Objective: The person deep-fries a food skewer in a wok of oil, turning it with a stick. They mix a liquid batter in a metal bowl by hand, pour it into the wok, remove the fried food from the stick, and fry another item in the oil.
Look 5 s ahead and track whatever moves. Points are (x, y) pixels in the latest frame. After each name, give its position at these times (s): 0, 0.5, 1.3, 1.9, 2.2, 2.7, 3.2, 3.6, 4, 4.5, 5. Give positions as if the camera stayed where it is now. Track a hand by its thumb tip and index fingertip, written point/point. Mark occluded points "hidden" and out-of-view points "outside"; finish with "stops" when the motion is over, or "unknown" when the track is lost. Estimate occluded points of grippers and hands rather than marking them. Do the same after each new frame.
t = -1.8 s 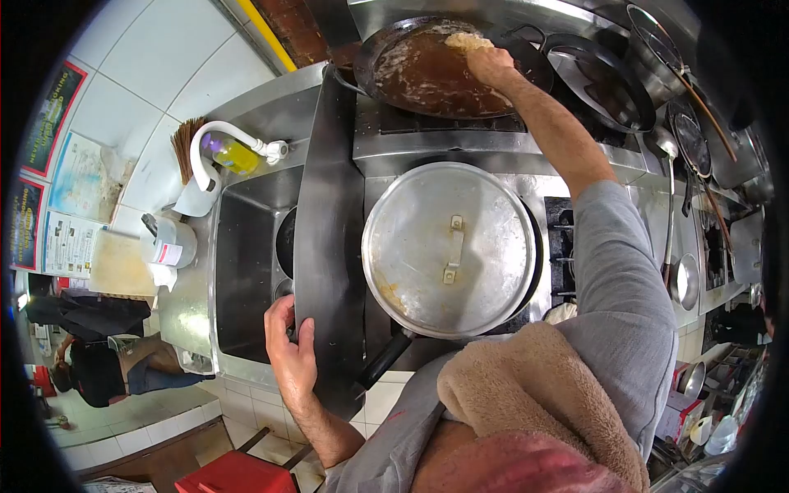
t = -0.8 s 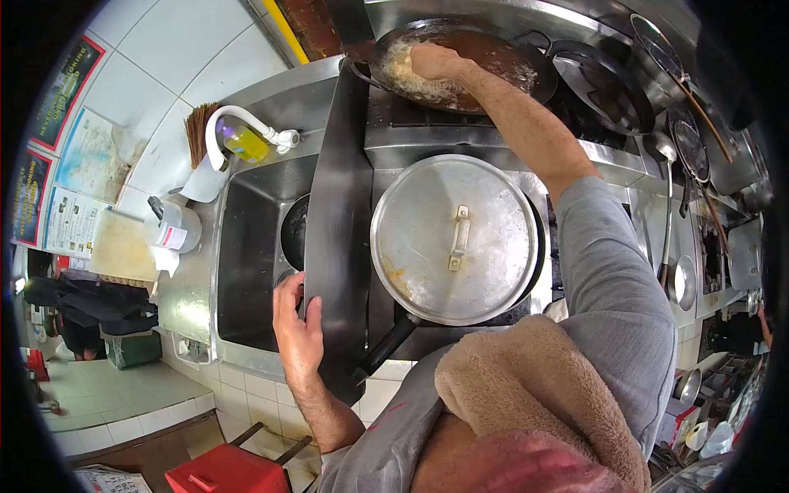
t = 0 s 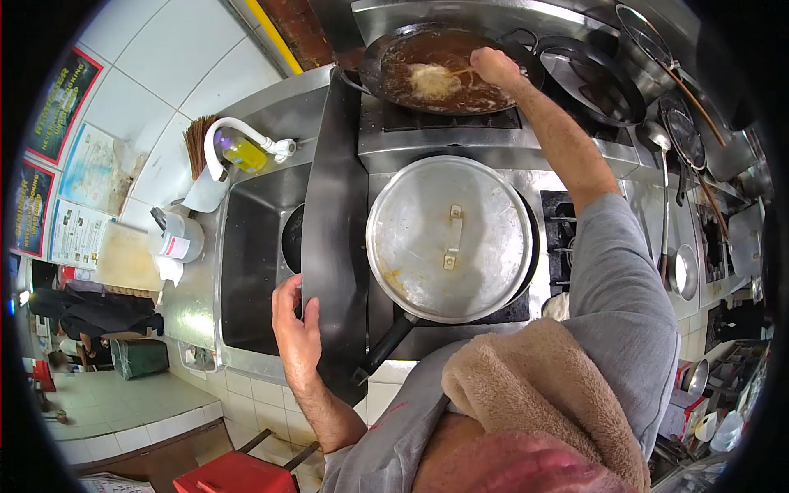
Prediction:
battered food on a wooden skewer: (433, 81) (476, 70) (470, 82) (419, 91) (413, 86) (452, 78) (479, 63) (451, 55) (416, 65) (389, 69) (426, 74)
right hand: (474, 60)/(473, 60) (512, 72)/(513, 70) (498, 90)/(496, 85) (459, 84)/(463, 90) (464, 67)/(465, 77) (498, 78)/(491, 71) (513, 72)/(512, 70) (474, 70)/(472, 67) (444, 74)/(446, 70) (418, 68)/(421, 72) (476, 72)/(472, 70)

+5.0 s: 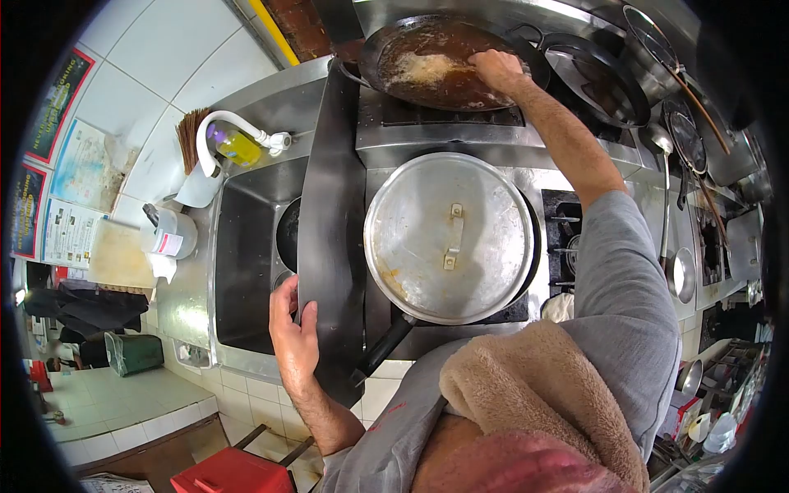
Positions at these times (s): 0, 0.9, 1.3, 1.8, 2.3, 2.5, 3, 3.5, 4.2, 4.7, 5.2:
battered food on a wooden skewer: (429, 68) (496, 66) (483, 83) (436, 88) (435, 68) (445, 63) (456, 45) (487, 54) (425, 71) (406, 56) (447, 39)
right hand: (481, 67)/(477, 65) (540, 73)/(537, 68) (529, 92)/(522, 88) (496, 89)/(488, 93) (485, 69)/(474, 62) (486, 63)/(473, 56) (498, 47)/(495, 43) (516, 68)/(514, 64) (458, 77)/(456, 78) (443, 49)/(433, 42) (480, 41)/(478, 35)

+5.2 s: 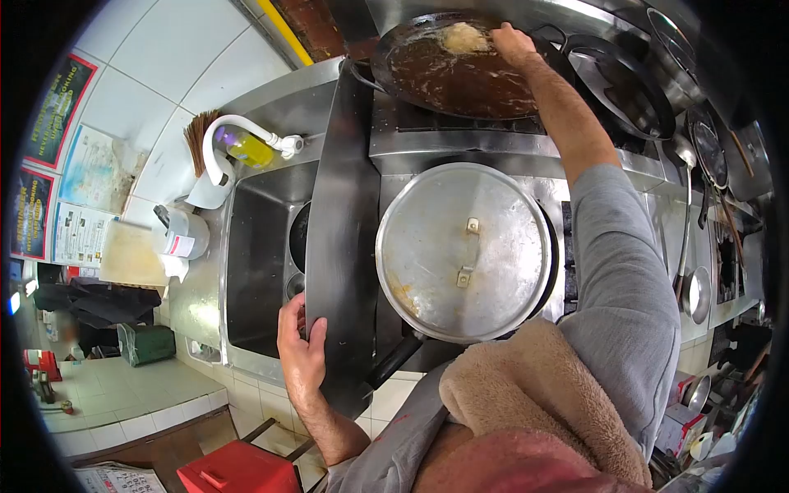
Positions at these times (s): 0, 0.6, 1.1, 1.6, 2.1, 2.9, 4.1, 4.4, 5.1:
battered food on a wooden skewer: (465, 39) (492, 62) (458, 83) (461, 93) (494, 69) (477, 99) (465, 53) (487, 44) (514, 91)
right hand: (500, 42)/(498, 35) (516, 84)/(516, 78) (499, 92)/(495, 90) (511, 67)/(512, 74) (546, 71)/(536, 60) (521, 113)/(524, 109) (511, 45)/(495, 35) (531, 52)/(527, 48) (573, 106)/(571, 102)

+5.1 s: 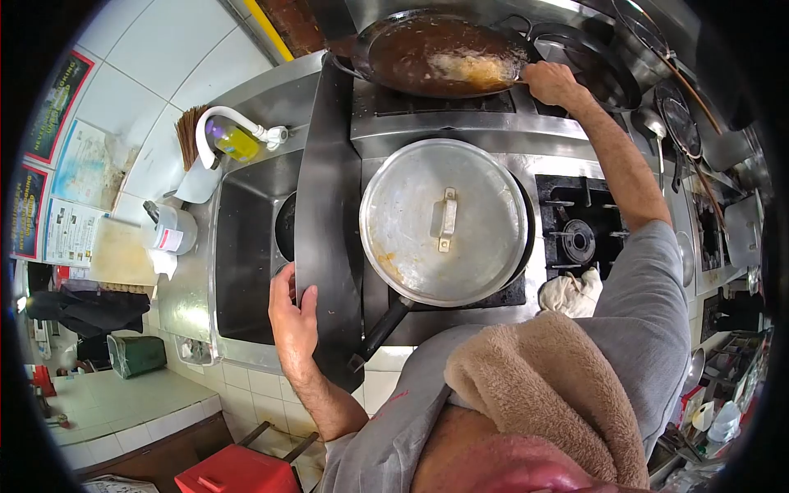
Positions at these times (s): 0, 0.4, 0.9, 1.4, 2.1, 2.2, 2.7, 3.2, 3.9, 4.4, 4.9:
battered food on a wooden skewer: (481, 71) (452, 79) (419, 71) (436, 46) (456, 55) (446, 60) (409, 72) (432, 50) (484, 57) (438, 72) (397, 64)
right hand: (535, 81)/(533, 77) (508, 83)/(506, 81) (471, 56)/(469, 58) (483, 41)/(475, 34) (482, 74)/(480, 71) (478, 77)/(476, 73) (456, 60)/(456, 61) (478, 41)/(467, 31) (522, 56)/(519, 55) (476, 83)/(474, 83) (450, 53)/(440, 56)

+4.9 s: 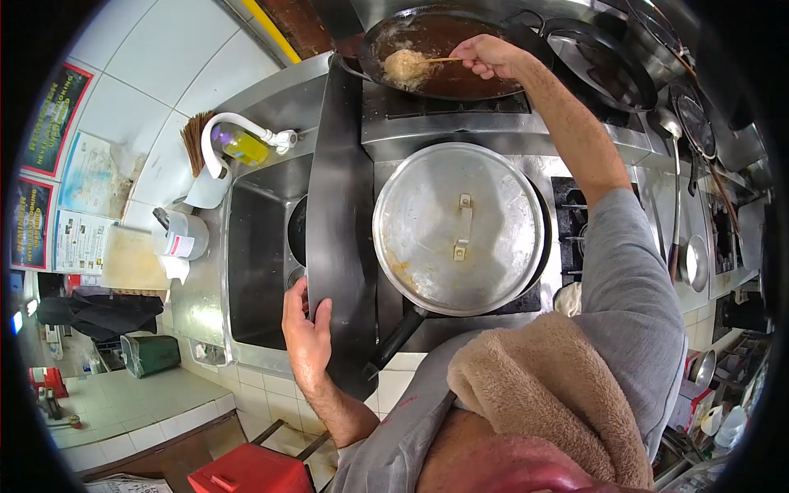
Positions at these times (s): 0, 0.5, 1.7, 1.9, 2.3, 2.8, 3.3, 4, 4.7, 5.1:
battered food on a wooden skewer: (407, 65) (439, 62) (467, 30) (463, 28) (428, 43) (413, 68) (438, 62) (471, 59) (477, 67) (493, 59)
right hand: (462, 53)/(452, 56) (499, 65)/(498, 61) (507, 37)/(507, 34) (486, 44)/(486, 40) (447, 56)/(453, 60) (440, 56)/(446, 59) (488, 47)/(485, 44) (505, 69)/(500, 61) (523, 49)/(521, 42) (531, 65)/(530, 61)

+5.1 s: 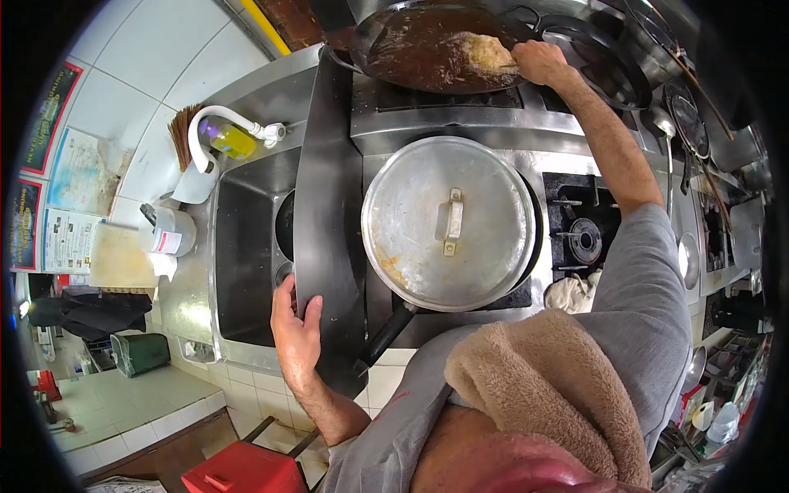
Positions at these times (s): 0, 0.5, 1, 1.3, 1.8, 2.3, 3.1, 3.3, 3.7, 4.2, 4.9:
battered food on a wooden skewer: (487, 53) (457, 66) (398, 55) (408, 43) (453, 27) (471, 37) (458, 73) (469, 71) (504, 67) (504, 50) (479, 24)
right hand: (525, 60)/(525, 56) (488, 73)/(487, 68) (442, 45)/(444, 46) (451, 36)/(447, 28) (487, 30)/(484, 27) (494, 54)/(493, 51) (527, 61)/(513, 63) (533, 50)/(524, 51) (564, 63)/(561, 61) (553, 47)/(549, 46) (508, 26)/(507, 22)

